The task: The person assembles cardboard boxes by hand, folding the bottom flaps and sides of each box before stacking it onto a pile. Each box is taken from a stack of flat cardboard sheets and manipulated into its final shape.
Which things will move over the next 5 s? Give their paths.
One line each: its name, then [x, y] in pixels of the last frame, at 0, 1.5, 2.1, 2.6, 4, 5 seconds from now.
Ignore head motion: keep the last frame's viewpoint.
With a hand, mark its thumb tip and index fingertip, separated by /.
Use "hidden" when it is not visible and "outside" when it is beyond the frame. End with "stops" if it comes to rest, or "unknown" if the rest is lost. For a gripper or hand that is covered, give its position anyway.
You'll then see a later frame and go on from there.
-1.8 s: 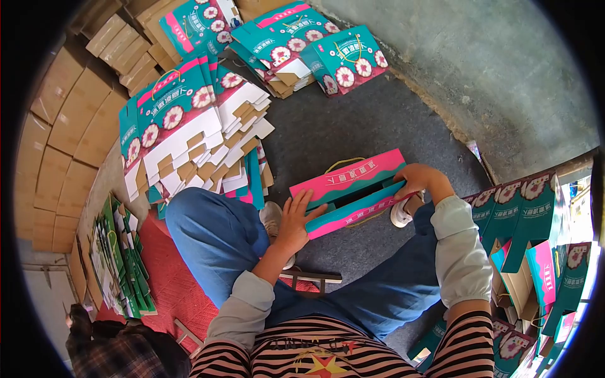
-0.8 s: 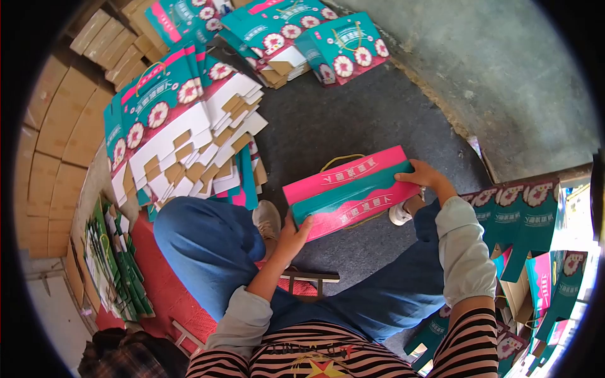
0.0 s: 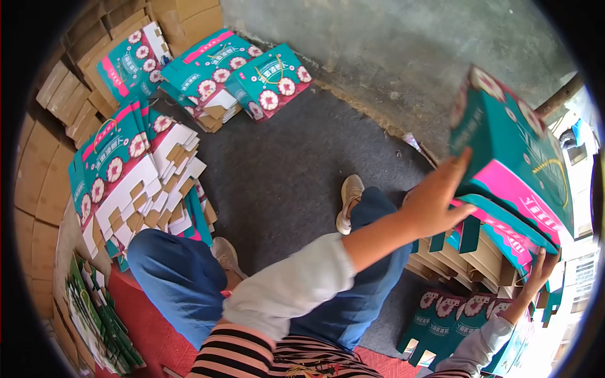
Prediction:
teal and pink cardboard gift box: [112, 175] [112, 175] [110, 179] [111, 175] [254, 142] [284, 169]
left hand: [472, 209]/[465, 148] [193, 247]/[171, 220] [129, 205]/[113, 191] [120, 204]/[119, 187] [222, 112]/[225, 114] [255, 186]/[260, 146]
right hand: [545, 248]/[555, 241] [335, 200]/[328, 189] [271, 242]/[256, 220] [269, 240]/[256, 221] [270, 166]/[278, 135] [309, 133]/[312, 134]

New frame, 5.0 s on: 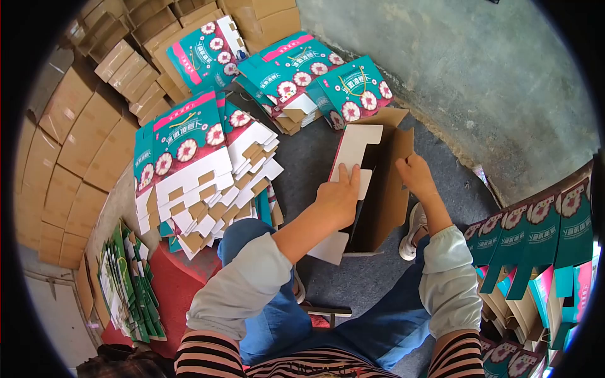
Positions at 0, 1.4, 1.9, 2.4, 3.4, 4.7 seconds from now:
teal and pink cardboard gift box: [367, 189] [374, 188] [361, 189] [357, 186] [355, 220] [369, 223]
left hand: [341, 204]/[352, 165] [346, 211]/[348, 194] [375, 251]/[358, 217] [367, 252]/[366, 224] [339, 247]/[328, 225] [294, 216]/[315, 241]
right hand: [400, 160]/[401, 160] [359, 226]/[368, 213] [380, 173]/[384, 155] [396, 137]/[397, 130] [410, 194]/[411, 171] [428, 166]/[420, 180]

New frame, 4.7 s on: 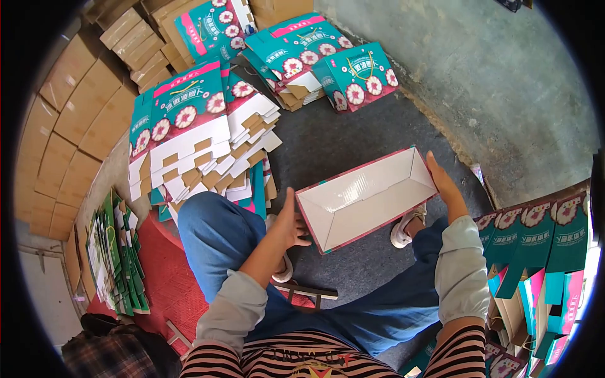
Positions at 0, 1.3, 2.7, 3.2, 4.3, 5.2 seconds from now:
teal and pink cardboard gift box: [367, 198] [346, 203] [341, 202] [336, 201] [336, 208] [336, 208]
left hand: [290, 187]/[308, 216] [291, 215]/[280, 205] [309, 217]/[294, 212] [304, 220]/[294, 216] [288, 222]/[285, 214] [301, 229]/[305, 213]
right hand: [429, 153]/[419, 167] [396, 188]/[401, 177] [382, 197]/[382, 191] [391, 145]/[398, 152] [374, 198]/[362, 168] [372, 190]/[368, 169]

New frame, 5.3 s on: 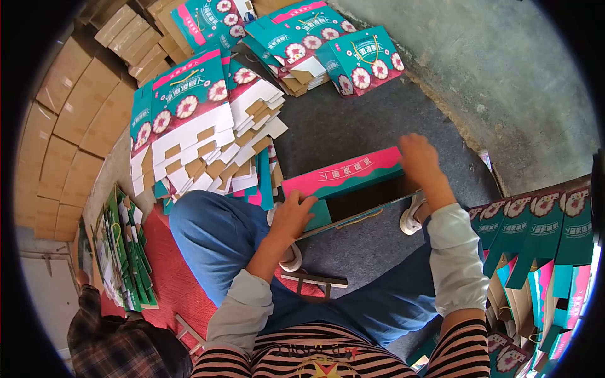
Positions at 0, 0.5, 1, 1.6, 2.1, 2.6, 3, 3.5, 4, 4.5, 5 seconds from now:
teal and pink cardboard gift box: [350, 192] [350, 193] [349, 195] [354, 195] [370, 181] [381, 194] [390, 181] [412, 190] [442, 184] [446, 197] [454, 195]
left hand: [311, 218]/[314, 200] [312, 216]/[315, 200] [299, 208]/[282, 193] [308, 209]/[291, 207] [312, 204]/[298, 189] [313, 206]/[305, 187] [319, 198]/[307, 183] [357, 195]/[344, 176] [397, 183]/[394, 155] [398, 197]/[405, 179] [427, 185]/[415, 176]
right hand: [399, 162]/[402, 145] [399, 185]/[397, 182] [408, 171]/[412, 171] [401, 179]/[403, 174] [430, 170]/[427, 146] [449, 201]/[448, 177] [459, 190]/[459, 165] [459, 200]/[462, 181] [462, 232]/[473, 220] [446, 249]/[453, 247] [463, 229]/[475, 226]

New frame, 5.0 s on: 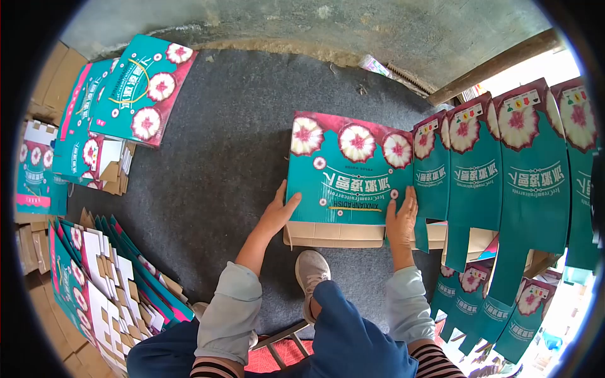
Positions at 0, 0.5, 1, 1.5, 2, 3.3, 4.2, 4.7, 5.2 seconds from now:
teal and pink cardboard gift box: [582, 170] [572, 161] hidden hidden hidden hidden hidden hidden hidden
teal and pink cardboard gift box: [350, 176] [365, 171] [401, 171] [403, 177] [410, 218] stops
teal and pink cardboard gift box: [80, 295] [80, 295] [80, 295] [80, 295] [80, 295] [83, 295] [76, 301] [138, 332] [208, 294]
stack of assembled teal gift boxes: [477, 180] [477, 176] [499, 174] [501, 179] [518, 198] stops
left hand: [301, 194]/[284, 181] [317, 192]/[299, 178] [377, 193]/[357, 185] [373, 211]/[354, 203] [274, 353]/[264, 334] [109, 334]/[110, 342] [79, 355]/[92, 364] outside outside
right hand: [393, 202]/[408, 186] [404, 201]/[420, 186] [440, 195]/[451, 184] [440, 200]/[445, 190] [343, 330]/[332, 296] outside [80, 330]/[85, 316] outside/[161, 370] [194, 292]/[199, 262]

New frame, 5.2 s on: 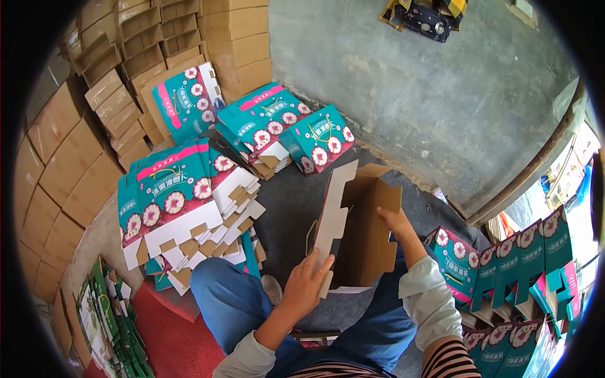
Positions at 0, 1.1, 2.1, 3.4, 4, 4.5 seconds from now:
teal and pink cardboard gift box: [357, 227] [357, 226] [358, 220] [324, 215] [322, 220] [317, 225]
left hand: [320, 284]/[333, 258] [335, 284]/[344, 252] [354, 267]/[354, 249] [321, 249]/[309, 230] [345, 258]/[340, 236] [426, 323]/[421, 299]
right hand: [377, 206]/[376, 204] [378, 169]/[382, 160] [371, 192]/[377, 185] [350, 231]/[341, 207] [348, 234]/[345, 213] [348, 223]/[348, 206]

